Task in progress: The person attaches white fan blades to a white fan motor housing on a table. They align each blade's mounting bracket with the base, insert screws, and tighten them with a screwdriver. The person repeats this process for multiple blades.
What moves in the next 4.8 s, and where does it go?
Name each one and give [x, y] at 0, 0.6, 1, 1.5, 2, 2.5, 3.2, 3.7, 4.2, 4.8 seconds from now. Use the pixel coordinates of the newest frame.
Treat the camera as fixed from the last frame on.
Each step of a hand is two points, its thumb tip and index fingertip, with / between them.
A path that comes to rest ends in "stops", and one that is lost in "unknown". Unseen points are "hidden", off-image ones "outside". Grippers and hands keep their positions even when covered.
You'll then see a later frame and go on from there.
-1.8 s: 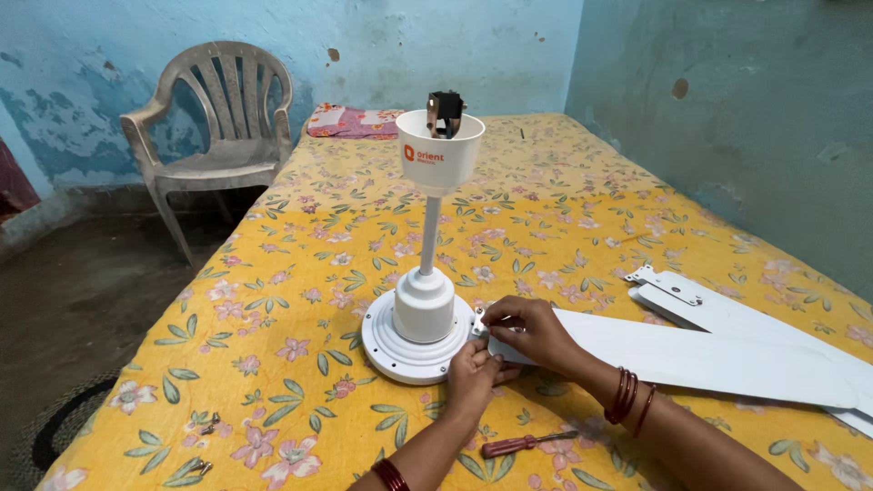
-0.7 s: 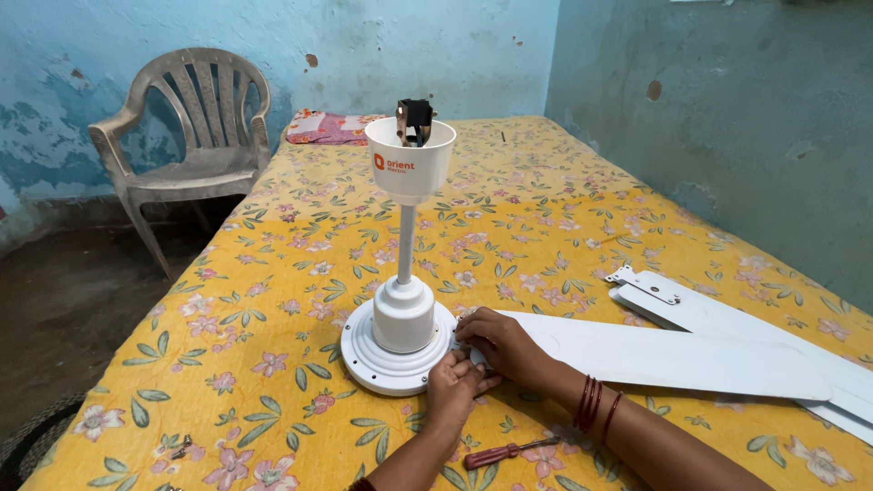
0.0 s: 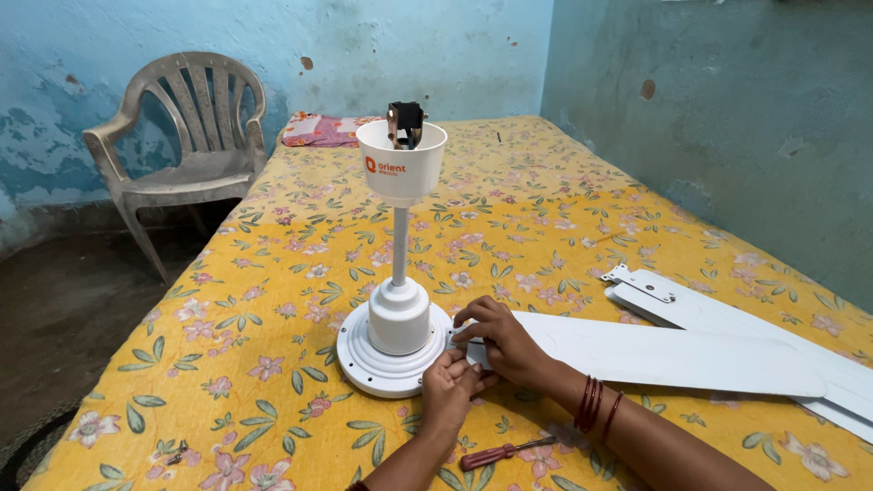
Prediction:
white fan blade: [637, 356] [637, 355] [636, 350] [620, 332] [621, 332] [622, 339] [625, 340] [625, 339] [634, 342] [635, 338]
left hand: [477, 365]/[477, 353] [477, 365]/[476, 354] [472, 363]/[475, 356] [493, 377]/[497, 376] [456, 354]/[463, 346] [439, 353]/[450, 341] [436, 356]/[447, 346] [437, 358]/[449, 349] [440, 344]/[461, 310] [440, 344]/[458, 292]
right hand: [495, 348]/[461, 343] [538, 393]/[498, 294] [548, 389]/[487, 319] [554, 383]/[486, 318] [551, 383]/[482, 325] stops

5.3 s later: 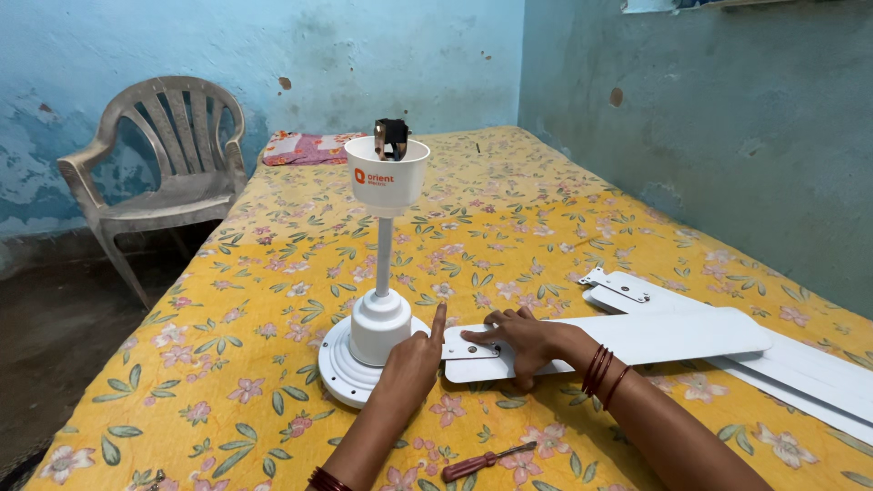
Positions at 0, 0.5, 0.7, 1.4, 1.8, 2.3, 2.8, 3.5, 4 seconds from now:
white fan blade: [610, 338] [607, 340] [607, 332] [607, 310] [608, 319] [611, 338] [614, 358] [609, 392] [603, 384]
left hand: [421, 360]/[437, 306] [424, 359]/[435, 302] [422, 358]/[430, 299] [405, 352]/[418, 291] [405, 351]/[418, 293] [411, 354]/[421, 300] [431, 356]/[422, 300] [423, 355]/[425, 306] [422, 360]/[426, 308]
right hand: [532, 389]/[465, 339] [529, 390]/[465, 338] [533, 380]/[465, 335] [523, 359]/[463, 336] [518, 360]/[466, 337] [527, 382]/[462, 339] [520, 394]/[464, 342] [509, 412]/[462, 344] [510, 412]/[463, 346]

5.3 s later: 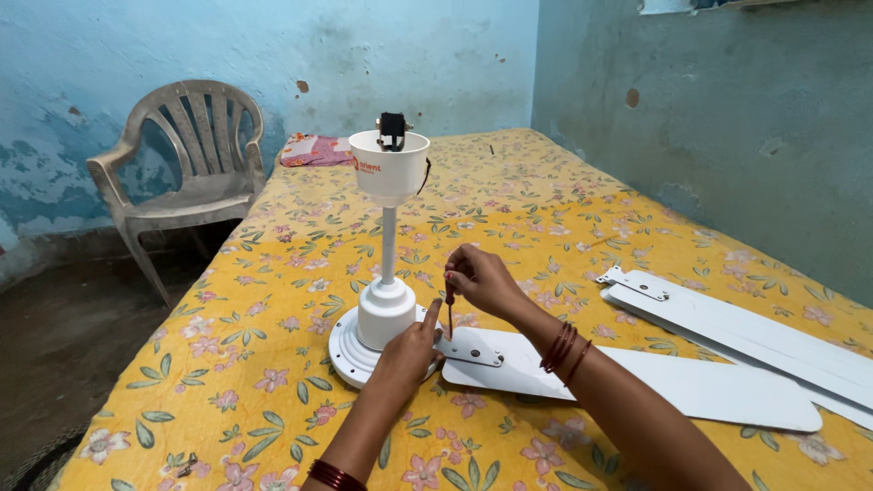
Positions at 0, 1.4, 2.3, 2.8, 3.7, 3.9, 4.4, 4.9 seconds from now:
red-handled screwdriver: [450, 303] [440, 305] [434, 307] [431, 304] [432, 301] [436, 300] [436, 296] [428, 303]
left hand: [438, 355]/[437, 301] [463, 352]/[447, 311] [484, 389]/[485, 363] [481, 392]/[482, 362] stops
right hand: [449, 275]/[454, 271] [439, 290]/[441, 281] [439, 297]/[425, 278] [420, 284]/[422, 282] [412, 277]/[426, 267] [423, 278]/[416, 265] [418, 276]/[434, 277] [409, 279]/[427, 281]

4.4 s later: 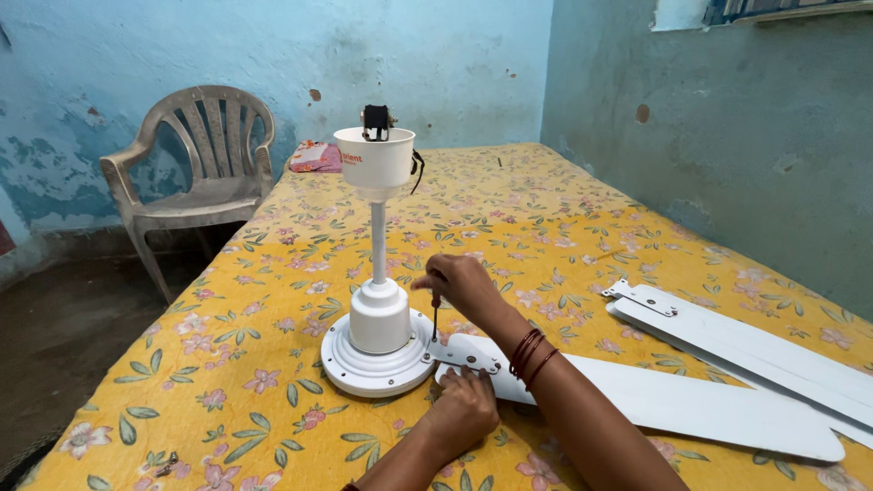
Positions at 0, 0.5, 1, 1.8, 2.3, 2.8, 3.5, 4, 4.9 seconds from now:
left hand: [475, 396]/[478, 369] [475, 399]/[477, 368] [474, 396]/[477, 371] [473, 397]/[476, 371] [475, 397]/[478, 370] [472, 394]/[477, 369] [476, 397]/[476, 370] [491, 407]/[476, 372] [471, 395]/[477, 372]
right hand: [417, 282]/[432, 284] [407, 286]/[426, 288] [409, 283]/[420, 280] [432, 280]/[437, 271] [412, 279]/[434, 290] [417, 283]/[429, 275] [427, 286]/[436, 283] [427, 278]/[448, 282] [438, 284]/[431, 282]

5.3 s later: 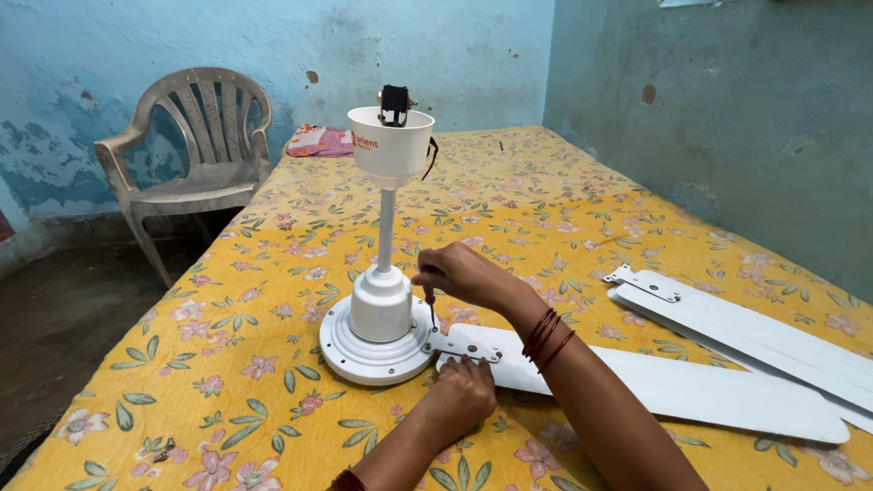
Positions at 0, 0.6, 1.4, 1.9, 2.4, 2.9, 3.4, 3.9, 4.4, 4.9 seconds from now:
left hand: [472, 380]/[477, 358] [471, 380]/[474, 361] [390, 309]/[346, 282] [405, 340]/[360, 298] stops
right hand: [413, 281]/[431, 282] [413, 279]/[432, 283] [442, 276]/[445, 279] [447, 275]/[451, 277] [445, 278]/[449, 278] [438, 283]/[437, 281] [440, 284]/[440, 276] [439, 273]/[439, 272] [418, 298]/[423, 295] [423, 301]/[423, 299]

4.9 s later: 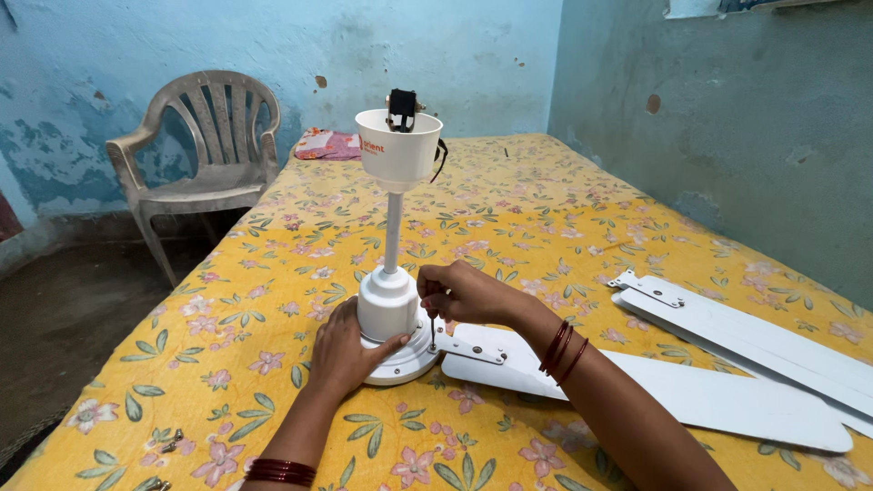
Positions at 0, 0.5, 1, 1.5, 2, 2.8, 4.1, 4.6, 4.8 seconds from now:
left hand: [407, 339]/[361, 297] [407, 339]/[363, 297] [418, 326]/[373, 276] [442, 325]/[423, 319] [438, 310]/[427, 305] [447, 319]/[429, 313] [448, 324]/[429, 317] [435, 314]/[427, 310] [431, 316]/[428, 309]
right hand: [429, 301]/[429, 299] [424, 303]/[442, 298] [403, 304]/[435, 307] [409, 285]/[440, 306] [408, 290]/[453, 302] [421, 292]/[442, 287] [414, 294]/[442, 299] [422, 295]/[414, 279] [423, 289]/[420, 279]

